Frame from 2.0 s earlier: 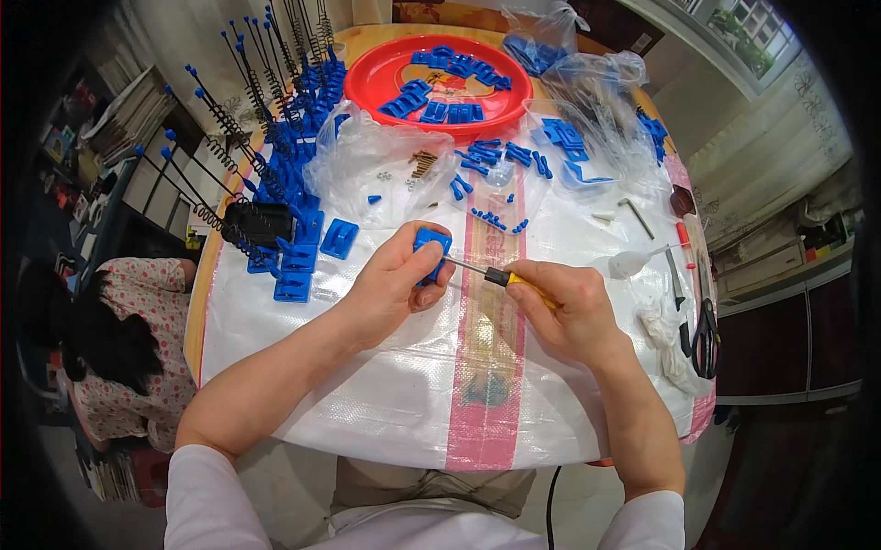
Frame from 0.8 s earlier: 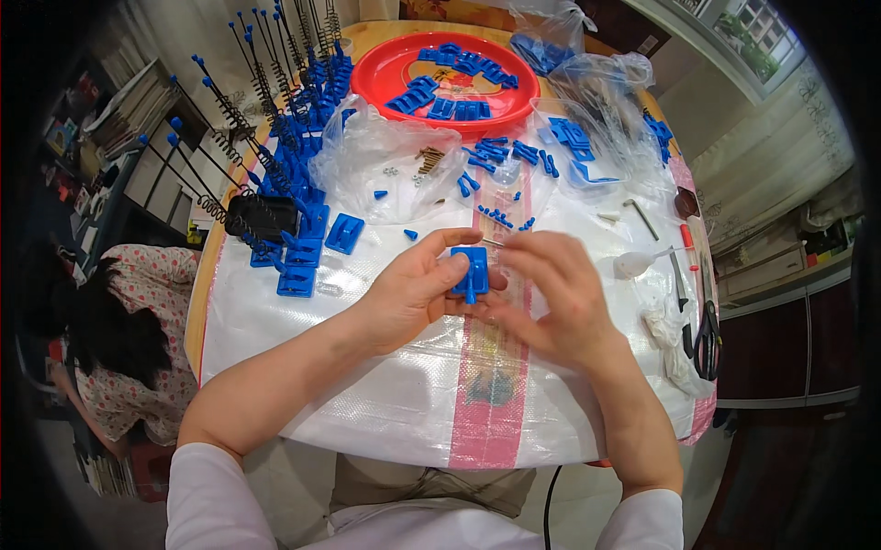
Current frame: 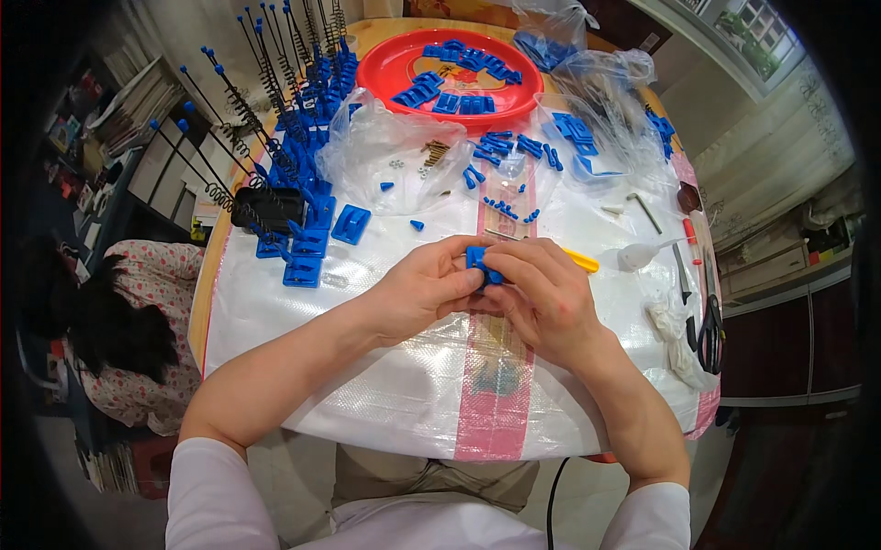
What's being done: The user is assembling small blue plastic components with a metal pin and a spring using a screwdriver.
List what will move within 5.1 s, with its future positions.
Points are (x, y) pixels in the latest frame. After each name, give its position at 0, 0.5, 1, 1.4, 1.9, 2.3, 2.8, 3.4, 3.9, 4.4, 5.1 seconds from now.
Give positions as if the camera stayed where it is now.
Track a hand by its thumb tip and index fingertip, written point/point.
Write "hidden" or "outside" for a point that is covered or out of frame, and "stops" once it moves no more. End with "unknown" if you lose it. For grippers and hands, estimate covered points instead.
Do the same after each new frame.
blue plastic base with pivot arm: (480, 265) (477, 276) (485, 273) (482, 272) (480, 270) (481, 276) (493, 282) (500, 263) (490, 266) (486, 279) (521, 258)
left hand: (483, 267)/(502, 248) (463, 248)/(494, 242) (477, 260)/(498, 250) (470, 257)/(478, 248) (468, 265)/(480, 244) (478, 284)/(494, 251) (482, 275)/(493, 256) (469, 264)/(469, 275) (479, 277)/(493, 249) (482, 283)/(500, 262) (463, 297)/(465, 262)
right hand: (493, 299)/(494, 261) (494, 295)/(485, 259) (496, 294)/(500, 273) (492, 306)/(495, 270) (496, 307)/(498, 275) (489, 305)/(495, 268) (490, 311)/(502, 260) (512, 286)/(508, 264) (492, 295)/(502, 256) (489, 306)/(494, 259) (520, 273)/(532, 253)

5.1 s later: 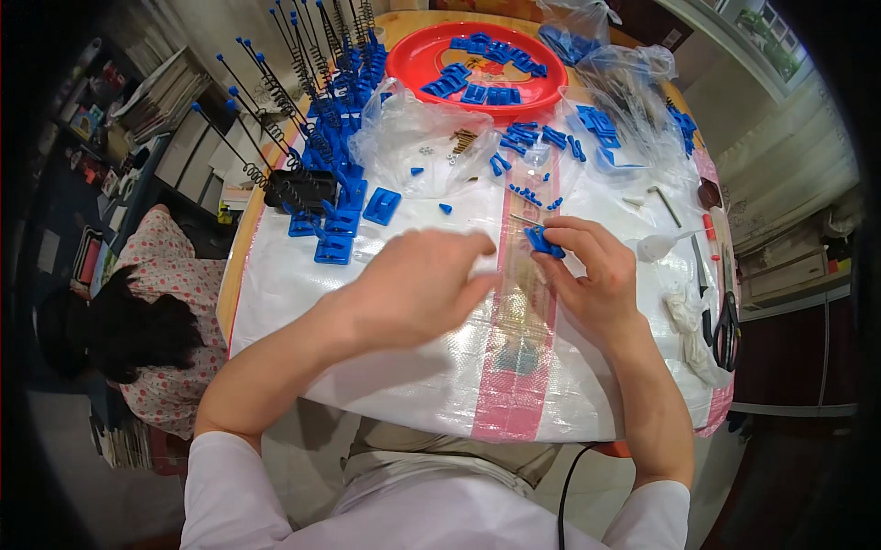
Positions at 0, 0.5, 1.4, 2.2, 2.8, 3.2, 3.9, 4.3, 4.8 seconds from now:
blue plastic base with pivot arm: (542, 242) (504, 255) (509, 246) (513, 238) stops
blue base with black spring rod: (319, 234) (319, 234) (322, 240) (516, 253) (517, 253) (528, 244) (532, 247) stops
left hand: (486, 276)/(489, 244) (402, 375)/(414, 362) (327, 252)/(321, 245) (513, 261)/(515, 265) (507, 265)/(508, 247) (509, 276)/(508, 227) (513, 294)/(519, 236) (514, 280)/(510, 226) (517, 289)/(516, 238)
right hand: (541, 256)/(552, 237) (516, 282)/(515, 262) (524, 279)/(523, 252) (543, 242)/(527, 234) (533, 251)/(524, 245) (549, 245)/(539, 233) (537, 260)/(532, 236) (542, 253)/(537, 232) (543, 251)/(535, 226)

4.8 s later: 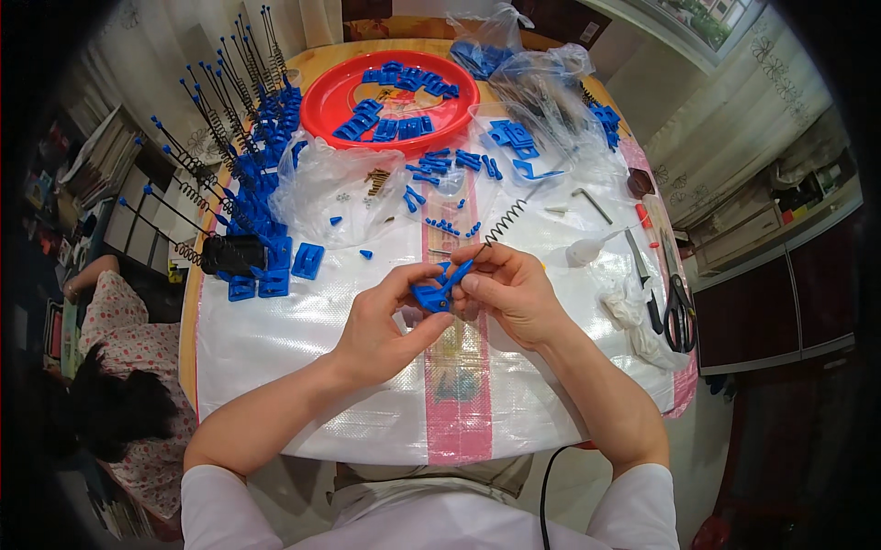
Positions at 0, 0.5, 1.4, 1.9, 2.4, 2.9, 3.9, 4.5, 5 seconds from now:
blue base with black spring rod: (458, 274) (459, 275) (447, 294) stops
left hand: (447, 322)/(439, 273) (449, 326)/(454, 287) (437, 304)/(443, 306) (438, 304)/(446, 308) (439, 305)/(447, 308) (443, 299)/(447, 300) (446, 311)/(452, 310) (432, 294)/(441, 305) (434, 297)/(445, 304)
right hand: (466, 282)/(457, 257) (475, 265)/(460, 258) (452, 296)/(444, 284) (452, 292)/(445, 283) (455, 294)/(447, 288) (453, 287)/(450, 280) (453, 295)/(456, 294) (451, 286)/(443, 284) (454, 288)/(449, 283)

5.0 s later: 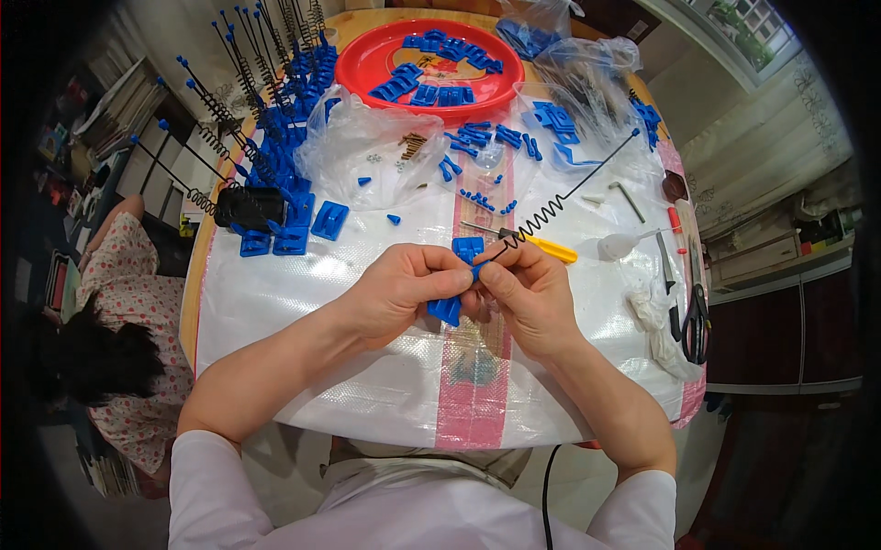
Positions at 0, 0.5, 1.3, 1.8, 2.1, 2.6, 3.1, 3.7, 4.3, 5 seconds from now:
blue base with black spring rod: (475, 272) (476, 276) (272, 231) (270, 253) (271, 252) (272, 259) (307, 252) (317, 246) (316, 212) (319, 198)
flat blue plastic base plate: (329, 220) (329, 220) (329, 220) (329, 220) (329, 220) (329, 220) (329, 220) (334, 222) (373, 233) hidden
left hand: (465, 272)/(474, 281) (467, 279)/(480, 291) (264, 234)/(270, 201) (274, 261)/(271, 248) (275, 262)/(270, 245) (282, 285)/(263, 255) (313, 280)/(305, 266) (344, 318)/(352, 274) (344, 296)/(325, 242) (222, 231)/(224, 181)
right hand: (487, 265)/(481, 260) (483, 274)/(476, 268) (517, 235)/(511, 217) (510, 241)/(505, 223) (509, 240)/(504, 221) (519, 236)/(513, 217) (518, 242)/(516, 220) (354, 225)/(329, 203) (370, 256)/(370, 211) (326, 229)/(339, 199)

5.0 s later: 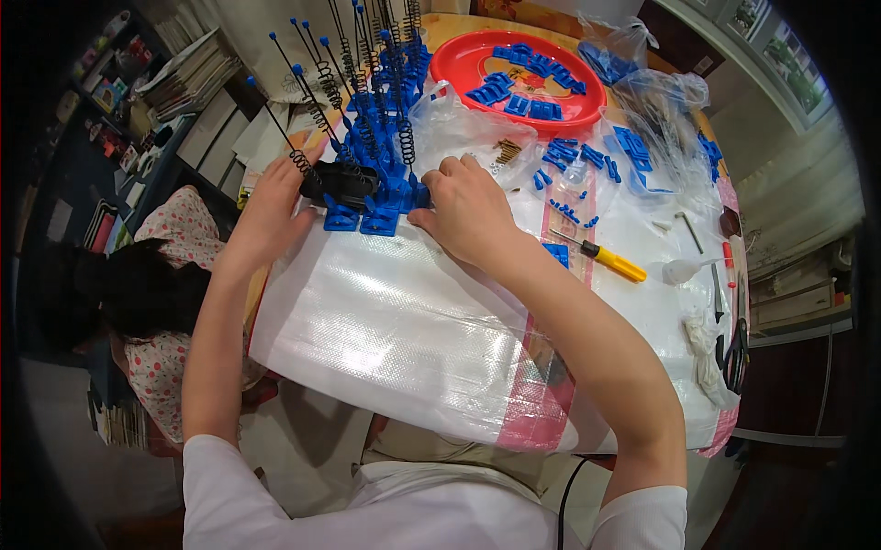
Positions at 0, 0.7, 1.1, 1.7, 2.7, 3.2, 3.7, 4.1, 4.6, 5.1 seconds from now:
blue plastic base with pivot arm: (556, 254) (556, 254) (556, 254) (556, 254) (556, 254) (556, 254) (556, 279) (562, 299) (574, 272) (568, 275)
black rectangular box: (339, 183) (302, 188) (279, 209) (339, 188) stops
left hand: (307, 202)/(318, 153) (281, 215)/(282, 174) (263, 233)/(262, 193) (316, 225)/(316, 160) (316, 233)/(293, 182) (525, 298)/(544, 249) (530, 291)/(561, 262) (537, 316)/(576, 279) (571, 289)/(578, 253) (558, 270)/(563, 245)
right hand: (417, 217)/(432, 190) (421, 219)/(431, 190) (424, 219)/(435, 192) (423, 220)/(432, 192) (461, 211)/(470, 177) (629, 242)/(636, 226) (623, 270)/(624, 256) (612, 275)/(625, 247) (572, 311)/(588, 281) (564, 303)/(583, 279)

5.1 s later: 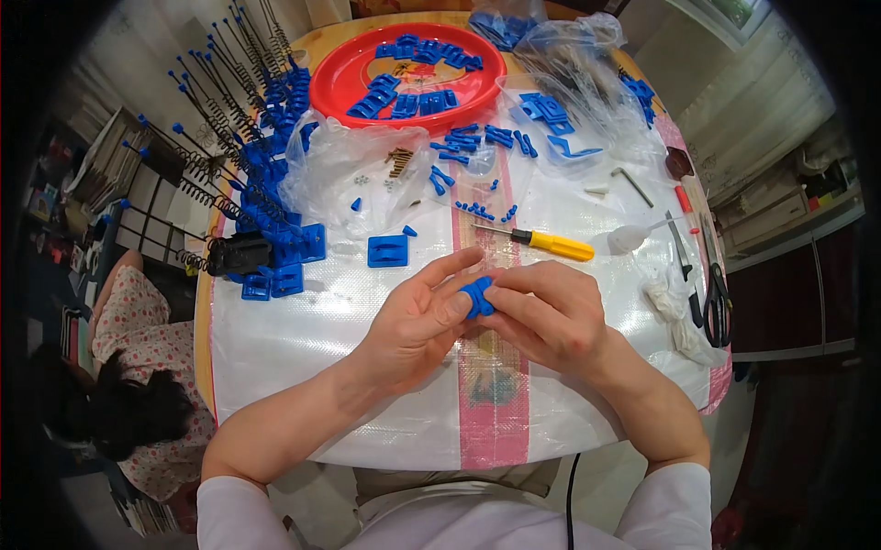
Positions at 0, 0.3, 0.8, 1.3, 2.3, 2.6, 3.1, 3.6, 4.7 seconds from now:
blue plastic base with pivot arm: (476, 297) (468, 283) (465, 293) (466, 297) (464, 301) (458, 296) (459, 298) (460, 296) (469, 289)
flat blue plastic base plate: (387, 250) (387, 250) (387, 250) (387, 250) (387, 250) (387, 250) (386, 255) (351, 258) (351, 258)
left hand: (466, 292)/(477, 252) (464, 289)/(469, 243) (468, 308)/(487, 264) (463, 316)/(484, 283) (466, 318)/(469, 288) (466, 318)/(466, 270) (374, 264)/(383, 242) (446, 310)/(458, 273) (450, 276)/(464, 273)
right hand: (487, 322)/(498, 294) (488, 314)/(495, 283) (482, 326)/(483, 299) (482, 321)/(487, 299) (473, 314)/(475, 293) (472, 308)/(472, 291) (472, 312)/(467, 282) (467, 322)/(470, 275) (469, 327)/(478, 266)

